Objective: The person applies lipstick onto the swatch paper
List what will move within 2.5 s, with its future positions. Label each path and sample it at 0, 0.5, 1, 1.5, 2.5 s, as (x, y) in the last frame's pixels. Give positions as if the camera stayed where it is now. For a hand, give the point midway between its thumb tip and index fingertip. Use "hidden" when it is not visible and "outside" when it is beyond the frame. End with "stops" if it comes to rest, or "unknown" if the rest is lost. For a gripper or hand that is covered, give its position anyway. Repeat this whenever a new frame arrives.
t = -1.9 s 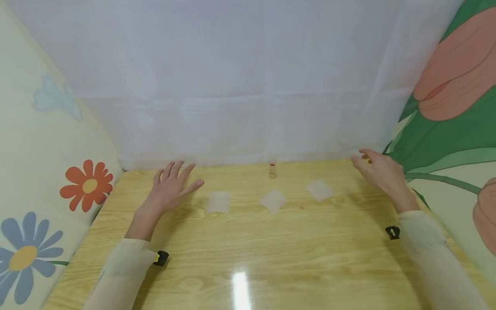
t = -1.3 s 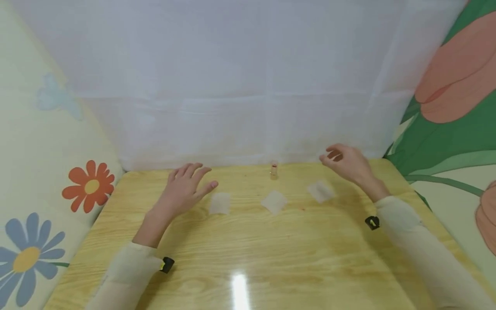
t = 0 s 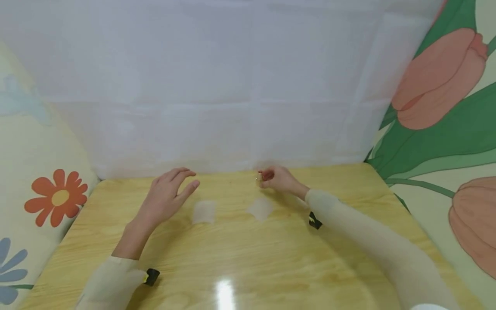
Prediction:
red lipstick in gold tube: (259, 181) (260, 179) (261, 178) (259, 172) (249, 176)
clear lipstick cap: (259, 175) hidden hidden hidden (243, 169)
left hand: (183, 179) (180, 180) (181, 184) (186, 182) (225, 157)
right hand: (245, 182) (244, 182) (244, 183) (242, 176) (234, 180)

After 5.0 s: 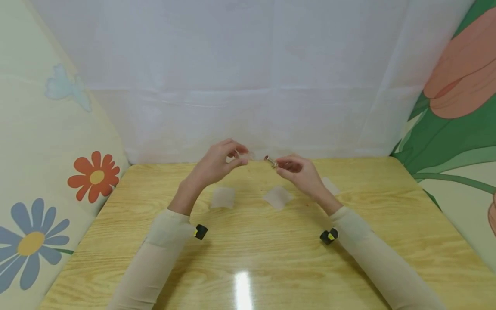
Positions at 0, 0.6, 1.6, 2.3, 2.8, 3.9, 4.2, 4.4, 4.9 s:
red lipstick in gold tube: (272, 162) (278, 160) (278, 162) (278, 163) (278, 163) (274, 170) (273, 174) stops
clear lipstick cap: (249, 156) (241, 155) (237, 173) (237, 174) (237, 173) hidden hidden hidden hidden
left hand: (233, 157) (226, 157) (220, 170) (220, 173) (222, 172) (252, 164) (256, 169) stops
right hand: (261, 165) (263, 165) (263, 166) (262, 168) (263, 166) (259, 172) (256, 176) stops

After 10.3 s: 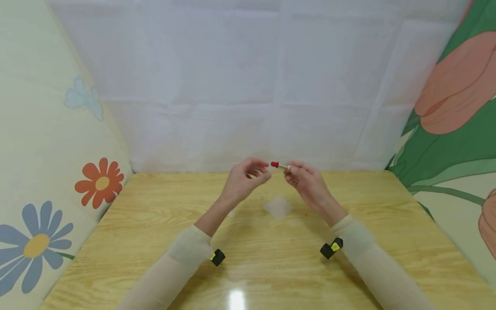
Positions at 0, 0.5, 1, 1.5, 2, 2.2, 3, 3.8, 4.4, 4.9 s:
red lipstick in gold tube: (282, 166) (293, 163) (299, 159) (287, 164) (268, 168) (259, 174) (237, 184) (227, 192) (226, 192) (225, 199)
left hand: (253, 170) (253, 174) (241, 170) (218, 187) (211, 202) (207, 202) stops
right hand: (272, 166) (283, 160) (289, 155) (276, 159) (255, 164) (245, 168) (222, 178) (211, 189) (208, 191) (206, 198)

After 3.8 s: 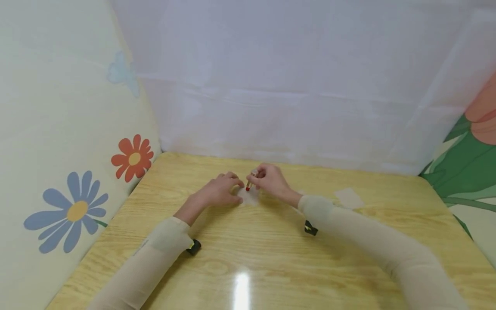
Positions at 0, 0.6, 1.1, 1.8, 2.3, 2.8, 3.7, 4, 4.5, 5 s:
red lipstick in gold tube: (250, 182) (249, 182) (248, 188) (254, 194) (258, 192) (274, 181) (305, 169) (310, 169) (314, 171) (318, 176)
left hand: (228, 192) (228, 192) (229, 192) (229, 193) (230, 192) (229, 191) (230, 184) (237, 184) (265, 185) (278, 193)
right hand: (235, 177) (232, 178) (230, 185) (236, 190) (242, 186) (256, 176) (288, 162) (294, 161) (297, 164) (301, 169)

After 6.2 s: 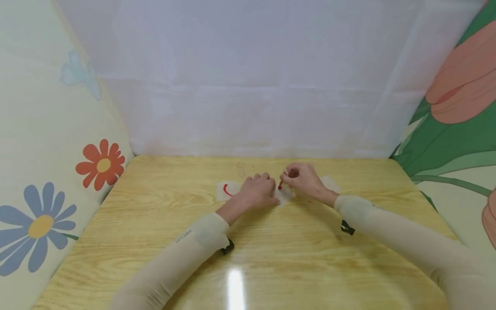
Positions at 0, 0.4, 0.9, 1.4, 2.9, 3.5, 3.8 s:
red lipstick in gold tube: (283, 180) (283, 181) (281, 181) (283, 185) (286, 191) (288, 190) (294, 183)
right hand: (266, 176) (266, 176) (264, 177) (266, 181) (270, 186) (272, 183) (276, 178)

